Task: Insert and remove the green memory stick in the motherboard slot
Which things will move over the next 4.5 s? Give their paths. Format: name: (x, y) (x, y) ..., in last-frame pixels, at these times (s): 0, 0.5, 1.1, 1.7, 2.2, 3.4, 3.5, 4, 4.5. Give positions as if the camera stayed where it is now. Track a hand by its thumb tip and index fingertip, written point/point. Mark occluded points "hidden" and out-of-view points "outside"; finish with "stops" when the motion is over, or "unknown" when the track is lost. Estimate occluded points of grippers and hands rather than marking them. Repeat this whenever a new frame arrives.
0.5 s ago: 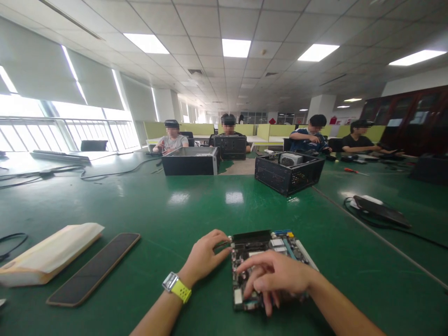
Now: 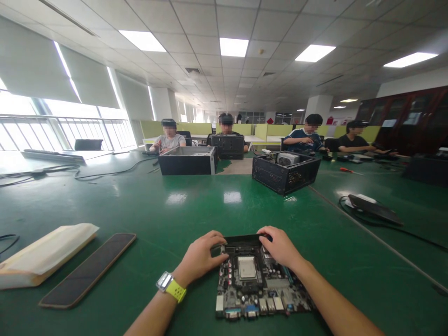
black motherboard: (260, 277) (260, 277) (280, 254) (287, 243) (256, 276) (256, 276) (256, 276) (261, 271) (300, 218)
green memory stick: (242, 239) (261, 223) (261, 223) (261, 223) (239, 240) stops
left hand: (226, 255)/(228, 247) (226, 257)/(230, 246) (216, 238)/(218, 241) (223, 245)/(227, 243) (224, 251)/(226, 251) (225, 244)/(225, 245) (223, 239)/(222, 240) (216, 233)/(214, 240) (218, 234)/(217, 239)
right hand: (262, 238)/(257, 236) (241, 259)/(241, 256) (239, 264)/(243, 266) (253, 264)/(253, 265) (257, 239)/(254, 232) (258, 233)/(257, 230) (252, 238)/(252, 237) (213, 307)/(221, 300) (279, 226)/(278, 232)

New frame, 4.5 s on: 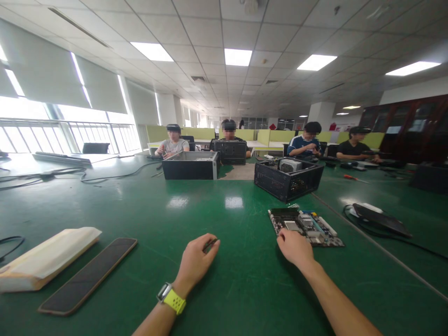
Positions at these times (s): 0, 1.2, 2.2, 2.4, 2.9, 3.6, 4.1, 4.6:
black motherboard: (303, 227) (257, 288) (257, 288) (261, 286) (291, 255) (265, 279) (266, 286) (266, 286)
green memory stick: (284, 211) (240, 247) (238, 249) (238, 249) (238, 249) (238, 249) (243, 248) (243, 249)
left hand: (219, 242)/(218, 247) (223, 253)/(223, 254) (213, 238)/(214, 240) (212, 238)/(211, 245) (214, 240)/(210, 251) (224, 256)/(224, 256) (227, 260)/(230, 257) (228, 265)/(232, 254)
right hand: (281, 235)/(281, 241) (258, 245)/(252, 243) (232, 284)/(232, 276) (206, 330)/(218, 309) (251, 255)/(253, 255) (249, 260)/(245, 259) (260, 243)/(258, 244) (261, 243)/(259, 245)

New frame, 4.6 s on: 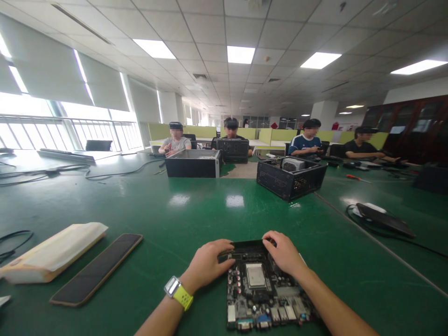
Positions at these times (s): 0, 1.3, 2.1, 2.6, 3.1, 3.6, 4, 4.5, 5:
black motherboard: (270, 283) (307, 232) (272, 279) (272, 279) (272, 279) (272, 279) (275, 276) (310, 224) (269, 287)
green memory stick: (247, 245) (286, 214) (251, 238) (251, 240) stops
left hand: (233, 261)/(236, 250) (226, 247)/(230, 243) (231, 259)/(239, 246) (235, 263)/(239, 245) (238, 266)/(239, 244) (238, 267)/(239, 245) (230, 242)/(230, 241) (230, 244)/(231, 246) (231, 257)/(232, 255)
right hand: (265, 240)/(262, 242) (281, 241)/(281, 246) (269, 239)/(265, 232) (269, 240)/(265, 240) (269, 241)/(263, 239) (269, 240)/(264, 236) (226, 298)/(237, 293) (291, 234)/(292, 239) (265, 245)/(260, 236)

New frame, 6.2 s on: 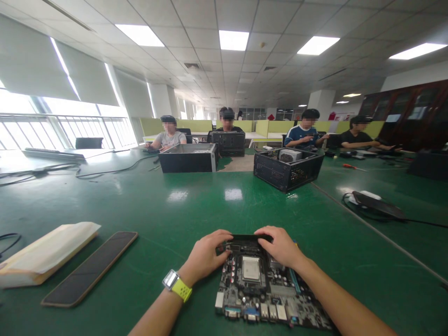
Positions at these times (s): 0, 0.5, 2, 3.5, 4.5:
left hand: (227, 252)/(235, 241) (218, 233)/(219, 239) (230, 257)/(236, 243) stops
right hand: (261, 238)/(254, 235) (212, 320)/(221, 303) (267, 238)/(262, 240) stops

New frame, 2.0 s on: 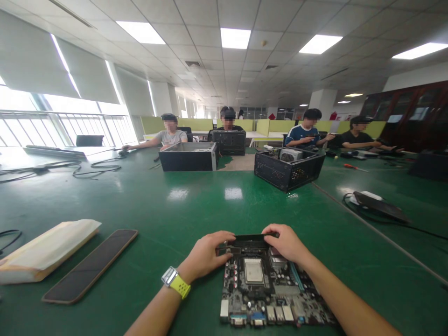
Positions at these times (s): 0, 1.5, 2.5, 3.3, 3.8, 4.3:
left hand: (230, 255)/(236, 242) (230, 255)/(235, 242) (231, 255)/(236, 240) (231, 254)/(235, 240) (230, 253)/(234, 241) (229, 246)/(231, 236)

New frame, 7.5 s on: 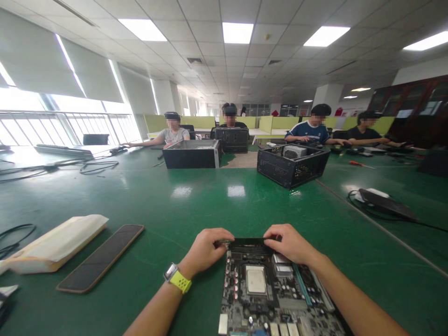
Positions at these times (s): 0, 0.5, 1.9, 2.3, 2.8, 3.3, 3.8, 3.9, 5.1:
black motherboard: (275, 291) (275, 291) (275, 291) (275, 291) (275, 291) (274, 285) (273, 271) (274, 271) (271, 269)
left hand: (221, 247)/(237, 243) (222, 247)/(237, 245) (223, 250)/(237, 246) (223, 249)/(237, 247) (223, 246)/(236, 243) (221, 232)/(227, 231) (223, 232)/(228, 231) (223, 231)/(228, 231) (234, 249)/(232, 221)
right hand: (266, 241)/(264, 246) (272, 243)/(263, 244) (272, 244)/(266, 246) (272, 244)/(266, 246) (267, 240)/(263, 236) (221, 315)/(224, 309) (238, 327)/(240, 324) (236, 328)/(239, 322) (262, 233)/(258, 221)

